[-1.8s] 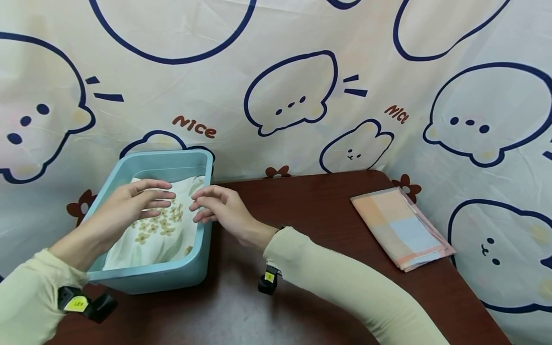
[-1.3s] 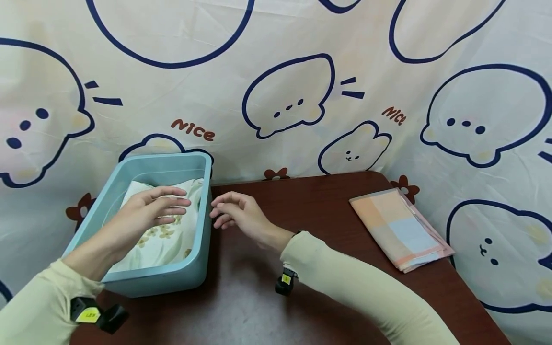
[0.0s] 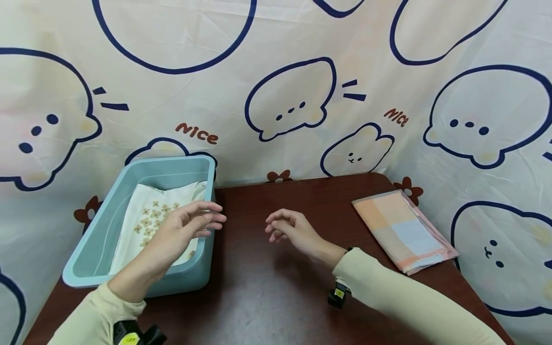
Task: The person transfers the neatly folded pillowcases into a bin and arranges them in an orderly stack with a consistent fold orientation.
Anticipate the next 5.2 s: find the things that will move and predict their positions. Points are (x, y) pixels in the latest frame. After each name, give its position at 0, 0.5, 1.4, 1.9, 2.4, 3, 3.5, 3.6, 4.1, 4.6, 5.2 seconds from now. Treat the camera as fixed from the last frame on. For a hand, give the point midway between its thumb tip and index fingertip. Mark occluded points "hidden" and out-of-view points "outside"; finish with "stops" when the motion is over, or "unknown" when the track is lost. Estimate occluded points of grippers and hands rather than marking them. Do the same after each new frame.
folded pastel plaid pillowcase: (404, 230) (404, 230) (404, 230) (404, 230) (404, 230) (404, 230) (404, 230) (404, 230) (404, 230) (401, 228) (375, 242)
left hand: (213, 210) (231, 218) (259, 238) (273, 246) (281, 252) (294, 259) (297, 258) (298, 258) (299, 259) stops
right hand: (262, 222) (275, 225) (291, 225) (302, 225) (319, 225) (340, 223) (361, 219) (364, 219) (369, 229) (373, 234) (346, 244)

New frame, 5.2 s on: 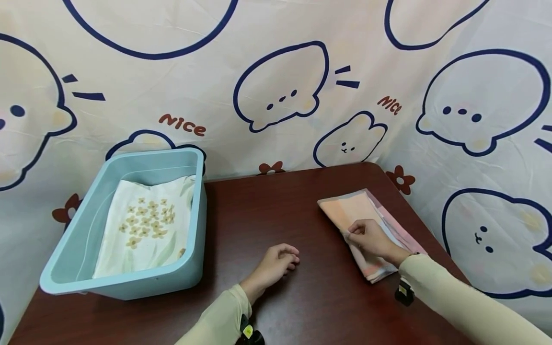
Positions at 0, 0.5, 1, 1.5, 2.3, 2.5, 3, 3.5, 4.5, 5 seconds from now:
folded pastel plaid pillowcase: (369, 234) (344, 250) (344, 250) (344, 250) (346, 253) (346, 253) (349, 254) (347, 257) (336, 252) (332, 249)
left hand: (291, 257) (285, 254) (292, 253) (295, 247) (306, 253) (310, 252) (314, 255) (323, 263) (303, 244) (293, 236)
right hand: (340, 236) (316, 254) (325, 243) (361, 224) (353, 237) (353, 238) (354, 236) (350, 237) (345, 234) (343, 231)

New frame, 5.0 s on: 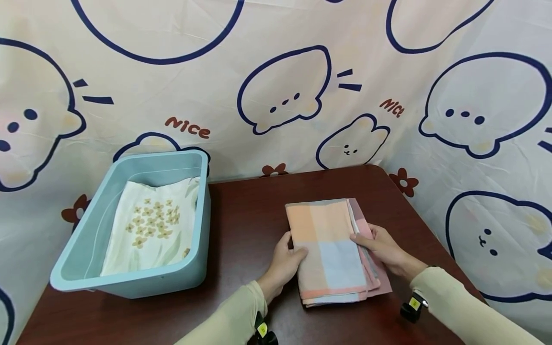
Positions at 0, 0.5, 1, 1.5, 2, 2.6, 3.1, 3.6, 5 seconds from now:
folded pastel plaid pillowcase: (334, 250) (331, 249) (331, 245) (330, 240) (327, 240) (321, 240) (315, 238) (309, 233) (272, 229)
left hand: (295, 237) (292, 235) (291, 228) (291, 221) (286, 221) (280, 221) (274, 219) (267, 214) (231, 206)
right hand: (345, 233) (346, 229) (346, 225) (346, 222) (342, 221) (337, 219) (331, 215) (325, 210) (293, 204)

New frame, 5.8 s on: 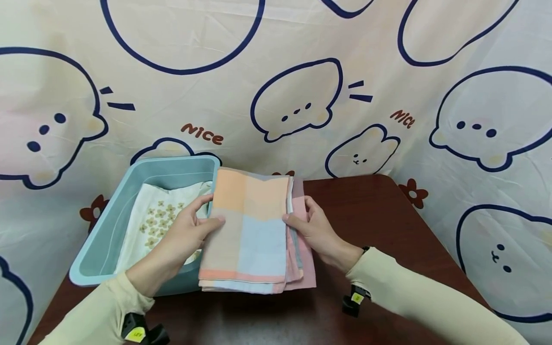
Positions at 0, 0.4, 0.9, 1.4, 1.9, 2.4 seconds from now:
folded pastel plaid pillowcase: (255, 229) (239, 229) (223, 226) (207, 220) (194, 213) (177, 203)
left hand: (216, 204) (201, 204) (184, 201) (168, 195) (153, 187) (140, 177)
right hand: (281, 208) (267, 206) (250, 204) (237, 195) (225, 189) (212, 182)

